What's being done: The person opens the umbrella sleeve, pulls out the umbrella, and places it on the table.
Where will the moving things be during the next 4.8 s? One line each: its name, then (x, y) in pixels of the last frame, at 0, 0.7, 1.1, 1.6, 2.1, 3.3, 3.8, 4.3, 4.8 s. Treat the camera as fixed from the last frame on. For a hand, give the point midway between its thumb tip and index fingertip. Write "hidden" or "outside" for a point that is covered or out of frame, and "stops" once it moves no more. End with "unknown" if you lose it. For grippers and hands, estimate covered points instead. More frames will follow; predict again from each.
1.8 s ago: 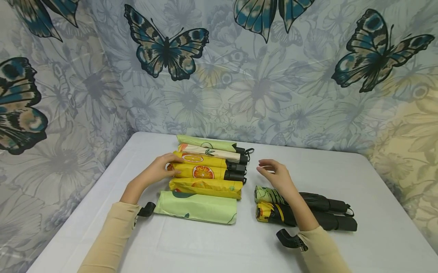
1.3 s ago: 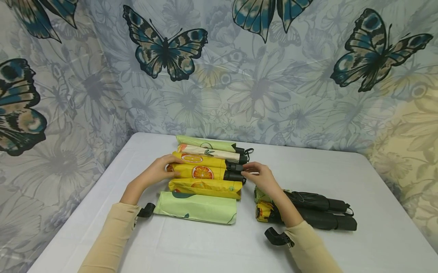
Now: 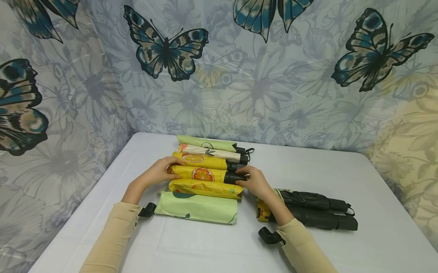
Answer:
black and green folded umbrella: (231, 177) (231, 178) (232, 176) (233, 175) (236, 175) (240, 174) (244, 174) (248, 173) (254, 173)
right hand: (242, 177) (242, 178) (244, 177) (248, 174) (253, 170) (268, 168) (278, 166) (282, 165) (295, 164)

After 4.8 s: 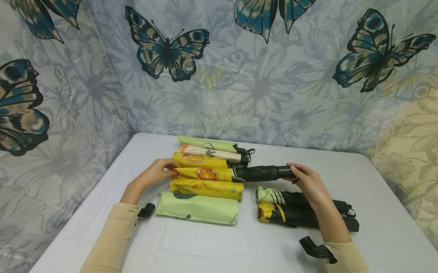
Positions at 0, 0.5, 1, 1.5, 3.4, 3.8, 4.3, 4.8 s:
black and green folded umbrella: (255, 174) (267, 174) (283, 175) (297, 178) hidden (301, 185) stops
left hand: (183, 173) (184, 173) (183, 172) (183, 172) (183, 173) (184, 172) (185, 170) (187, 165)
right hand: (296, 164) (309, 165) (328, 166) (343, 171) unknown

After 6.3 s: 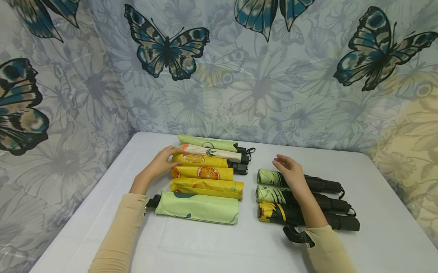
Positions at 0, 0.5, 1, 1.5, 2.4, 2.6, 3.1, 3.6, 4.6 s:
right hand: (283, 158) (261, 159) (251, 162) (248, 167) (246, 172) (245, 172) (245, 170) (248, 166) (254, 161)

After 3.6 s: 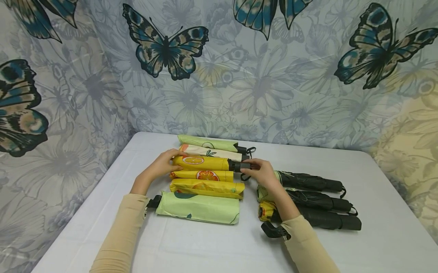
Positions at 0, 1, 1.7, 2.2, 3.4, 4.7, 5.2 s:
black and green folded umbrella: (237, 165) (240, 164) (242, 163) (245, 163) (251, 162) (269, 162) (282, 160)
right hand: (248, 165) (254, 161) (260, 159) (266, 157) (285, 152) (311, 149) (329, 150)

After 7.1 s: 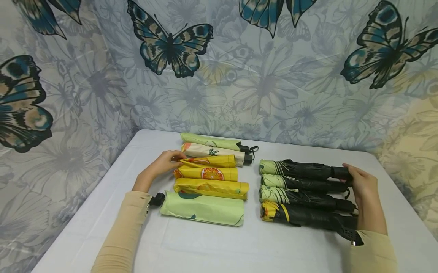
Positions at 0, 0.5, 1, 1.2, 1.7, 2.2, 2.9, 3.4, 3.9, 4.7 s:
left hand: (190, 162) (191, 162) (191, 162) (191, 162) (191, 162) (191, 162) (188, 148) (191, 145) (193, 144) (197, 149)

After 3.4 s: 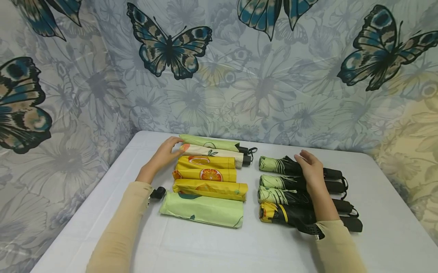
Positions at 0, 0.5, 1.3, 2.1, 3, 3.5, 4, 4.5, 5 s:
black folded umbrella: (247, 160) (247, 160) (247, 160) (247, 160) (246, 158) (247, 157) (250, 156) (254, 155) (259, 155)
right hand: (307, 152) (293, 149) (260, 151) (254, 160) (250, 158) (254, 156) (265, 152) (275, 150) (286, 147)

